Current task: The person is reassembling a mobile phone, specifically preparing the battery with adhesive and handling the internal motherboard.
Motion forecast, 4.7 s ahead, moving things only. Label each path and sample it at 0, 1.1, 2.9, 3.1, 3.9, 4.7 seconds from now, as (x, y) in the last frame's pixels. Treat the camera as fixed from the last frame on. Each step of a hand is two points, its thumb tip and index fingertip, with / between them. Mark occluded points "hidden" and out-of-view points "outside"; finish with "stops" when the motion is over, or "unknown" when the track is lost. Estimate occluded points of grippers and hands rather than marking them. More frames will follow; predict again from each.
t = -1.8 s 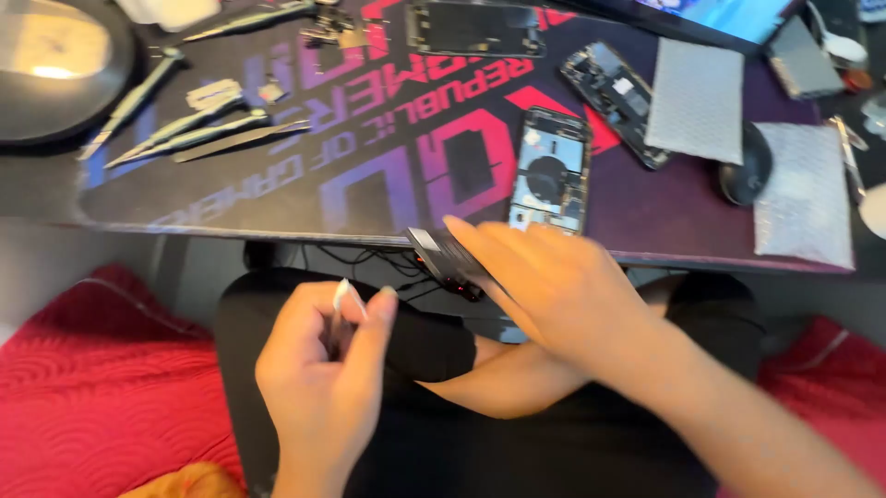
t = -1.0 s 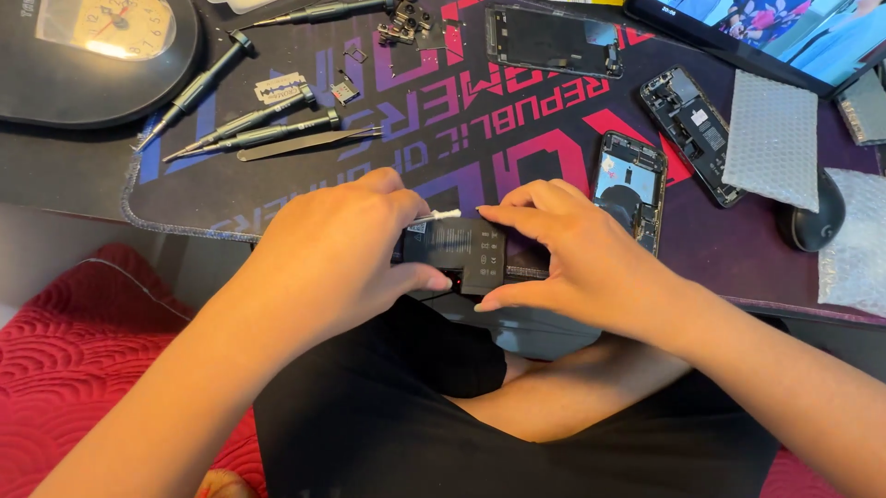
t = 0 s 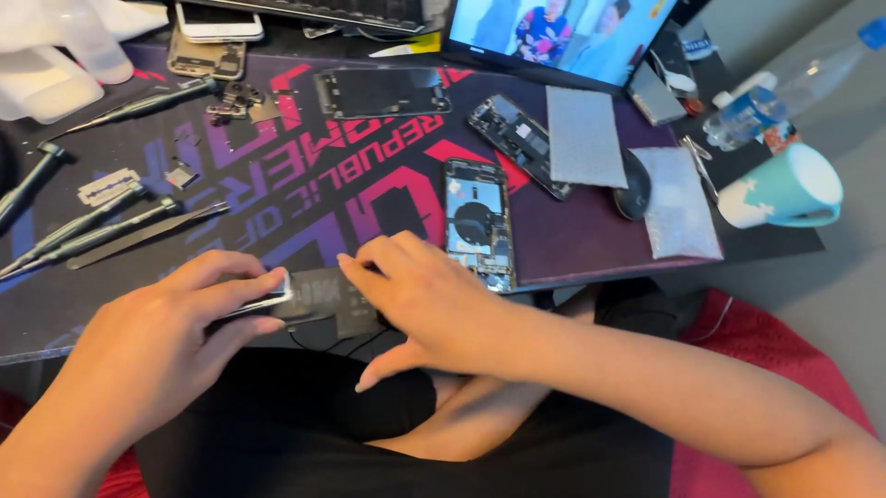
black phone battery: (321, 296) (353, 288) (336, 307) (336, 307) (336, 307) (427, 411)
metal tweezers with white adhesive on the tip: (256, 303) (296, 437) (316, 420) (294, 428) (306, 394) (329, 441)
left hand: (264, 331)/(274, 292) (318, 421)/(335, 418) (317, 435)/(331, 427) (298, 427)/(306, 405) (299, 411)/(314, 406) (398, 469)/(347, 447)
right hand: (362, 384)/(340, 262) (389, 269)/(404, 285) (498, 364)/(466, 265) (580, 332)/(528, 283) (435, 327)/(415, 221) (473, 424)/(464, 409)

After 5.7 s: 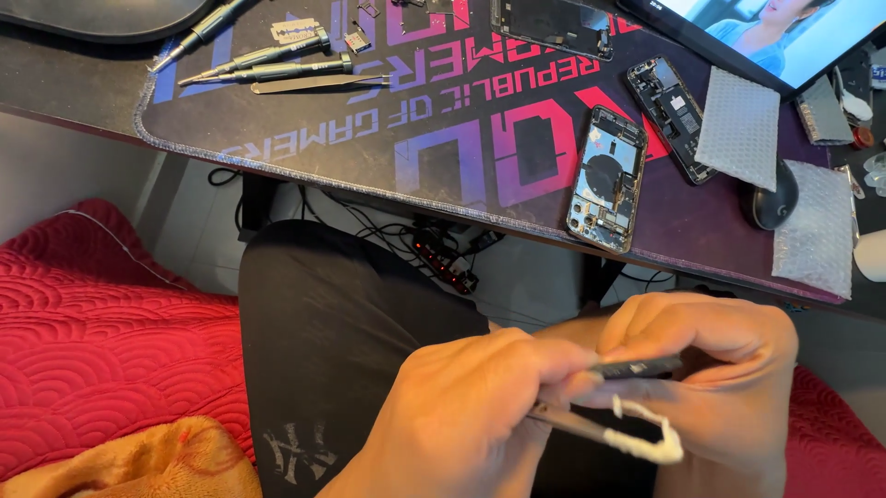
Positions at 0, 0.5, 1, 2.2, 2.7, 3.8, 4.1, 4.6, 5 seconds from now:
black phone battery: (634, 368) (627, 380) (633, 378) (608, 346) (620, 314) (618, 313) (602, 310) stops
metal tweezers with white adhesive on the tip: (588, 429) (550, 476) hidden (436, 296) (531, 350) (544, 327) (527, 329) (532, 330) (535, 330)
left hand: (582, 395)/(583, 375) (605, 429)/(619, 412) (596, 425)/(599, 411) (426, 327)/(433, 292) (513, 378)/(511, 349) (532, 351)/(542, 322) (535, 341)/(536, 320) (546, 342)/(540, 319) (546, 346)/(535, 320)
right hand: (598, 410)/(620, 375) (640, 406)/(651, 401) (656, 417)/(654, 416) (603, 327)/(600, 306) (628, 290)/(636, 289) (632, 297)/(652, 325) (616, 297)/(633, 313) (616, 294)/(636, 314) (612, 291)/(632, 314)

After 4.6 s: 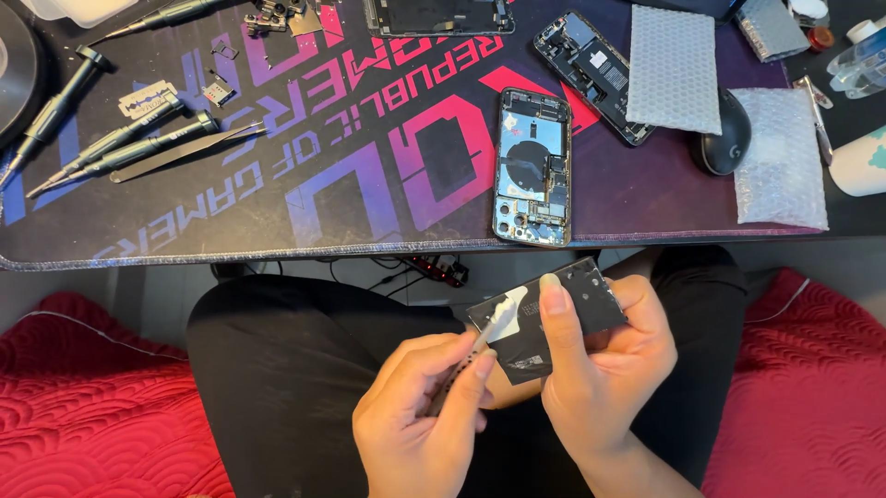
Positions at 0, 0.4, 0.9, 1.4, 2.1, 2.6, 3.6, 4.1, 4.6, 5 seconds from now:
black phone battery: (543, 317) (541, 311) (530, 315) (523, 312) (546, 309) (546, 308) (609, 296) (578, 310) (548, 319) (553, 315)
metal tweezers with white adhesive on the tip: (468, 357) (475, 352) (470, 354) (473, 332) (490, 331) (499, 345) (516, 372) (532, 315) (510, 326) (501, 320)
left hand: (486, 366)/(474, 343) (489, 368)/(474, 341) (490, 367)/(471, 345) (475, 350)/(472, 341) (490, 347)/(486, 336) (513, 361)/(492, 343) (531, 378)/(511, 373) (531, 335)/(524, 313) (507, 337)/(487, 309) (500, 338)/(494, 332)
right hand: (551, 299)/(576, 317) (546, 295)/(573, 315) (535, 298)/(562, 314) (520, 305)/(548, 320) (548, 299)/(570, 307) (551, 300)/(573, 297) (620, 280)/(639, 292) (585, 298)/(609, 319) (547, 307)/(564, 316) (564, 302)/(581, 316)

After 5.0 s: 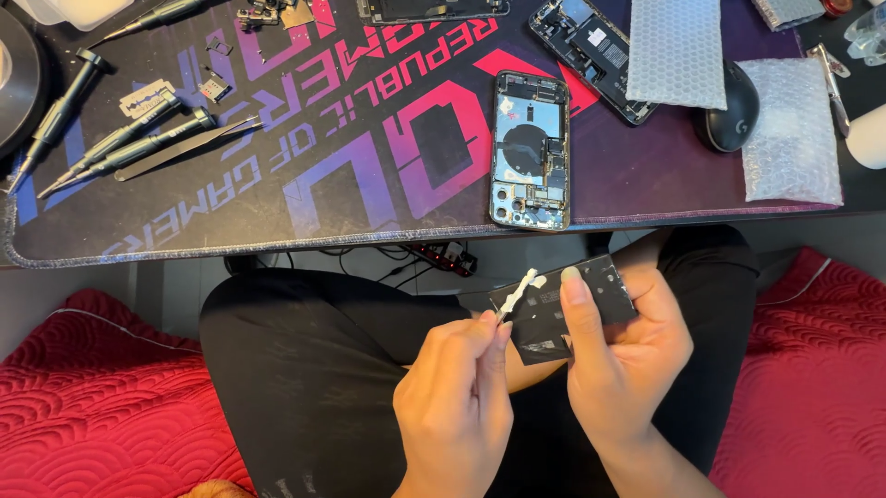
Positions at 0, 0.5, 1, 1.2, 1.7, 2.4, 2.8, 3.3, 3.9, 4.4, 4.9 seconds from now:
black phone battery: (558, 306) (546, 302) (543, 307) (549, 302) (552, 302) (550, 297) (545, 300) (538, 298) (540, 299) (564, 355) (583, 416)
metal tweezers with white adhesive on the tip: (503, 313) (503, 302) (487, 309) (500, 298) (510, 296) (522, 288) (517, 287) (501, 304) (507, 298) (469, 367) (481, 394)
left hand: (502, 331)/(495, 326) (502, 324)/(498, 319) (492, 328)/(485, 307) (495, 321)/(494, 295) (508, 319)/(505, 297) (518, 311)/(509, 280) (514, 310)/(508, 291) (517, 313)/(507, 290) (504, 313)/(507, 296) (521, 382)/(489, 329) (543, 410)/(541, 373)
right hand: (569, 292)/(587, 306) (550, 294)/(565, 311) (548, 300)/(559, 308) (552, 294)/(569, 312) (555, 293)/(570, 311) (570, 295)/(565, 291) (567, 295)/(562, 293) (556, 292)/(553, 296) (544, 295)/(556, 293) (565, 342)/(564, 307) (581, 431)/(572, 340)

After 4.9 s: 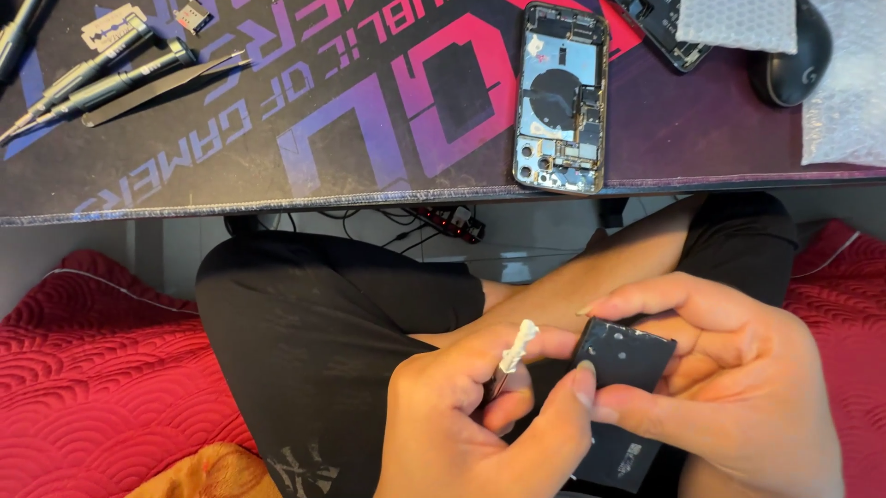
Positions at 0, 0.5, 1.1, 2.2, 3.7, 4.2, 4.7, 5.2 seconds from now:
black phone battery: (619, 401) (606, 400) (605, 403) (625, 399) (591, 391) (595, 396) (595, 370) (602, 352)
metal tweezers with white adhesive on the tip: (504, 373) (481, 369) (485, 377) (499, 387) (541, 434) (546, 369) (447, 336) (540, 370)
left hand: (577, 395)/(576, 353) (563, 380)/(562, 373) (558, 383)/(559, 384) (572, 401)/(576, 380) (543, 381)/(551, 352) (533, 351)/(548, 342) (482, 325)/(477, 329) (555, 388)/(547, 376)
right hand: (610, 415)/(605, 314) (601, 418)/(588, 319) (598, 422)/(579, 330) (633, 412)/(592, 324) (583, 420)/(564, 340) (572, 401)/(548, 347) (580, 375)/(575, 313) (592, 369)/(587, 317)

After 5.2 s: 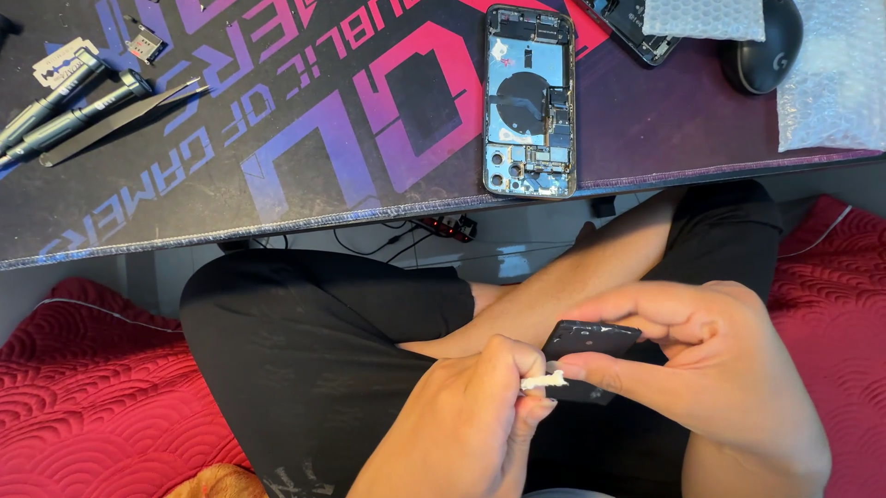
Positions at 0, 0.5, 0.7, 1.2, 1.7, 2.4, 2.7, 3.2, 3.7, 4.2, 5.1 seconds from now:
black phone battery: (588, 360) (581, 343) (568, 362) (585, 375) (602, 378) (600, 382) (579, 369) (605, 328) (586, 332) (321, 169) (320, 165)
metal tweezers with white adhesive on the tip: (526, 383) (443, 397) (507, 398) (518, 422) (542, 474) (556, 456) (529, 450) (369, 472) (465, 443) (229, 166) (280, 160)
left hand: (542, 399)/(533, 389) (530, 375)/(475, 367) (602, 397)/(552, 342) (549, 375)/(559, 367) (584, 395)/(565, 370) (566, 380)/(567, 385) (542, 382)/(545, 375) (465, 394)/(441, 427) (545, 400)/(521, 425) (272, 179)/(245, 222) (285, 190)/(254, 181)
right hand: (581, 377)/(573, 325) (562, 366)/(571, 333) (545, 390)/(576, 291) (565, 383)/(599, 338) (590, 396)/(620, 356) (580, 384)/(609, 373) (581, 375)/(589, 357) (597, 360)/(621, 350) (569, 402)/(578, 395) (480, 288)/(484, 232) (360, 209)/(322, 126)

